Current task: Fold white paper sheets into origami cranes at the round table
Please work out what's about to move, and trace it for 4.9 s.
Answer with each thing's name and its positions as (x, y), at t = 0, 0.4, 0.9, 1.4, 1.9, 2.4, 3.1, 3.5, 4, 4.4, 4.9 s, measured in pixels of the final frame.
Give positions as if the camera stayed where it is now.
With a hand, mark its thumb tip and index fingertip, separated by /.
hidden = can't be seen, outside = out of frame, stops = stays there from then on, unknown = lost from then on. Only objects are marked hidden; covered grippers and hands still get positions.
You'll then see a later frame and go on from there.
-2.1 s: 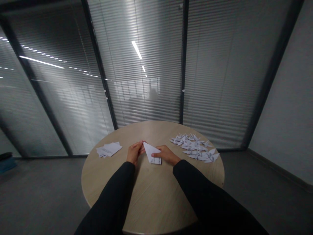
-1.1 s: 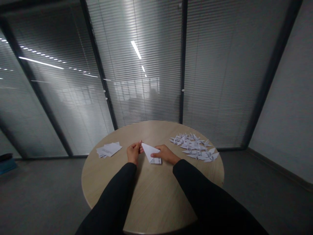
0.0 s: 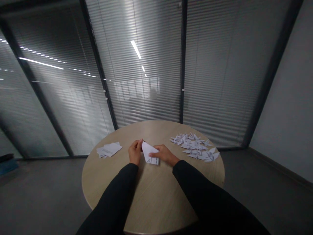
white printed origami paper: (150, 153) (151, 153) (152, 151) (152, 150) (153, 147) (154, 146) (155, 144) (154, 144) (154, 152) (157, 157) (158, 160)
left hand: (142, 140)/(145, 144) (146, 142)/(146, 149) (149, 143)/(150, 149) (149, 143)/(150, 150) (151, 145)/(151, 152) (152, 146)/(152, 153) (152, 146)/(152, 151) (152, 146)/(152, 151) (156, 152)/(155, 153) (159, 157)/(157, 157) (160, 160)/(158, 160)
right hand: (148, 155)/(150, 155) (149, 154)/(151, 153) (150, 153)/(151, 152) (150, 151)/(151, 150) (152, 148)/(153, 148) (153, 147)/(153, 146) (153, 145)/(153, 145) (156, 143)/(156, 144) (153, 146)/(153, 145) (154, 147)/(156, 149) (158, 142)/(158, 147)

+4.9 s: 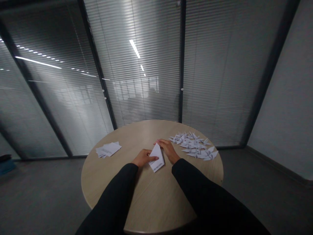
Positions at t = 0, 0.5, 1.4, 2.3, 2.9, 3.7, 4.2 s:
white printed origami paper: (156, 159) (154, 161) (157, 156) (160, 146) (157, 149) (154, 150) (153, 152)
left hand: (159, 159)/(157, 159) (155, 149)/(155, 154) (155, 149)/(155, 155) (151, 147)/(152, 145) (152, 151)/(153, 141) (150, 149)/(153, 143) (151, 147)/(153, 149)
right hand: (157, 141)/(157, 146) (155, 143)/(153, 146) (158, 139)/(157, 142) (167, 135)/(165, 136) (164, 136)/(162, 138) (160, 138)/(158, 141) (156, 144)/(156, 138)

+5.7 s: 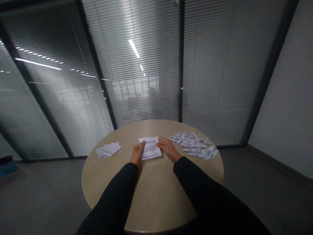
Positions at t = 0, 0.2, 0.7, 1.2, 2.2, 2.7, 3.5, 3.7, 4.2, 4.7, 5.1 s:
white printed origami paper: (150, 148) (151, 148) (148, 150) (148, 151) (147, 152) (149, 153) (149, 154) stops
left hand: (146, 141)/(149, 145) (146, 141)/(149, 144) (143, 141)/(145, 144) (142, 141)/(145, 143) (146, 143)/(144, 142) (149, 146)/(146, 141) (149, 144)/(148, 144) (148, 143)/(149, 145) (146, 142)/(148, 145) (141, 139)/(145, 143) (148, 143)/(148, 145)
right hand: (155, 144)/(154, 140) (155, 144)/(154, 139) (154, 145)/(150, 141) (155, 146)/(149, 144) (154, 146)/(149, 143) (150, 149)/(154, 154) (150, 152)/(153, 154) stops

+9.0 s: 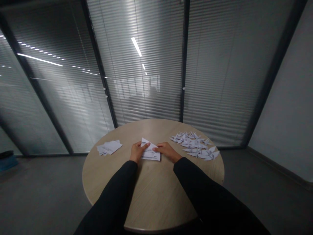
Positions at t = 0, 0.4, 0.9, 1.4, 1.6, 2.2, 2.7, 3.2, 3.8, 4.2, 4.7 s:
left hand: (151, 144)/(149, 146) (150, 144)/(149, 145) (150, 143)/(149, 145) (152, 146)/(149, 146) (152, 147)/(149, 146) (151, 146)/(149, 146) (150, 145)/(148, 145) (151, 146)/(147, 143) (151, 146)/(148, 143) (150, 143)/(148, 143) (144, 139)/(147, 144)

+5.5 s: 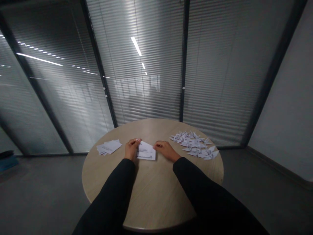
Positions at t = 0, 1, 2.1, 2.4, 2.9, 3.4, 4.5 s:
white printed origami paper: (146, 151) (156, 147) (150, 148) (148, 146) (148, 146) (149, 146) (152, 145)
left hand: (143, 139)/(142, 141) (146, 143)/(147, 143) (150, 146)/(151, 149) (149, 144)/(150, 147) (150, 145)/(151, 147) (152, 149)/(154, 146) (154, 146)/(154, 146)
right hand: (153, 147)/(154, 151) (163, 138)/(162, 141) (155, 147)/(154, 136) (157, 149)/(150, 144) (153, 149)/(152, 149) (154, 145)/(155, 146) (154, 147)/(158, 139)

